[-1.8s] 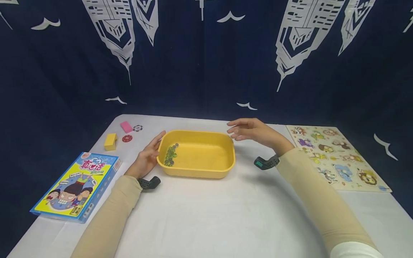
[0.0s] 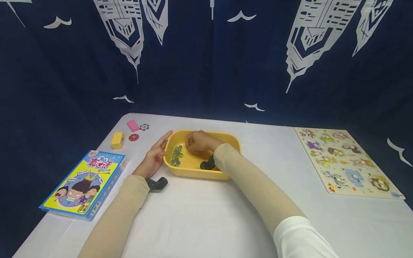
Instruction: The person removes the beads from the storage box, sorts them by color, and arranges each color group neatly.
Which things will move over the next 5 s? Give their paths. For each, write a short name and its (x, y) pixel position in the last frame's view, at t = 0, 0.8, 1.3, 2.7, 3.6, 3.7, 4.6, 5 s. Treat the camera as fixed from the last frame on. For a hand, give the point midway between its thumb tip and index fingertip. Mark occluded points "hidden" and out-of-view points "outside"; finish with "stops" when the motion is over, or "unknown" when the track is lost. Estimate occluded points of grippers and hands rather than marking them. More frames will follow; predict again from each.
blue glass bead: hidden (219, 129) (252, 135) (248, 151) stops
right hand: (193, 149) (223, 130) (256, 135) (252, 145) (200, 156) (196, 159) (195, 170) (200, 163)

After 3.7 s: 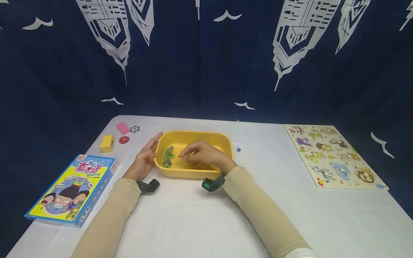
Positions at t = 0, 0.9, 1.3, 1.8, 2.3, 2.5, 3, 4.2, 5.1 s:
green glass bead: hidden hidden (187, 163) (209, 145) (240, 149) (240, 157) (240, 161) hidden (240, 161)
right hand: (187, 159) (186, 169) (191, 163) (213, 147) (244, 149) (245, 157) (245, 162) (197, 155) (181, 170)

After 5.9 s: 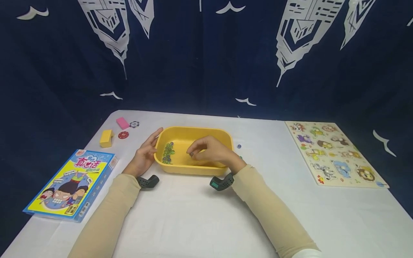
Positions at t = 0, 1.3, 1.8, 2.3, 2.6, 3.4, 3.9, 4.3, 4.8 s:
blue glass bead: (191, 155) (246, 144) (245, 146) stops
right hand: (196, 156) (251, 143) (250, 146) (248, 142) (232, 136) (180, 164) (176, 168) (178, 164) (197, 151)

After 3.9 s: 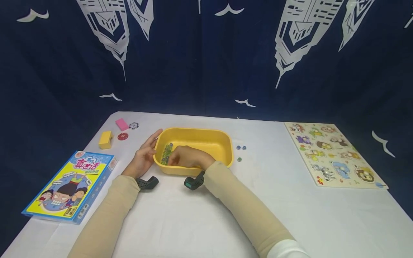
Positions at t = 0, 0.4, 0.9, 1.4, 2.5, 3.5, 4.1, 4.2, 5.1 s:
blue glass bead: hidden hidden (192, 151) (234, 134) (250, 147) stops
right hand: (176, 169) (178, 166) (197, 152) (238, 135) (255, 148) (207, 147) (179, 167) (180, 168) (188, 158)

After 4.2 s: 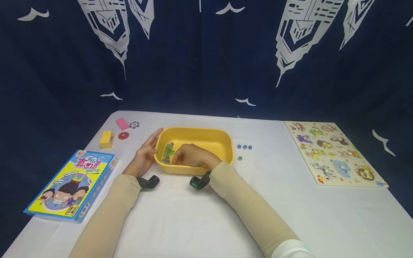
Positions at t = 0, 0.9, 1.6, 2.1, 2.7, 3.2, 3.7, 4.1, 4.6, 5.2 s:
blue glass bead: hidden (185, 156) (230, 137) (254, 140) (255, 147) stops
right hand: (180, 167) (189, 157) (234, 138) (258, 141) (260, 148) (253, 135) (216, 145) (190, 160) (180, 166) (182, 165)

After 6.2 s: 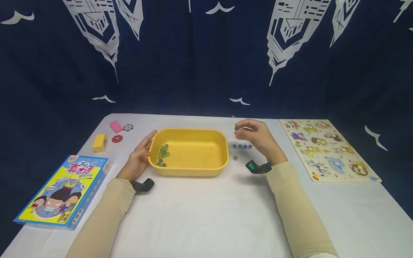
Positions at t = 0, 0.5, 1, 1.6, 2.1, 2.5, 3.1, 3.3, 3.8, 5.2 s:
blue glass bead: (237, 129) (256, 141) (255, 146) (255, 146) (255, 146) (255, 146) (255, 146) (255, 146) (255, 146) hidden
green glass bead: hidden hidden hidden hidden hidden hidden hidden hidden (187, 151) (241, 157)
right hand: (240, 131) (260, 141) (260, 146) (251, 129) (203, 146) (176, 164) (172, 169) (172, 167) (192, 154) (245, 159)

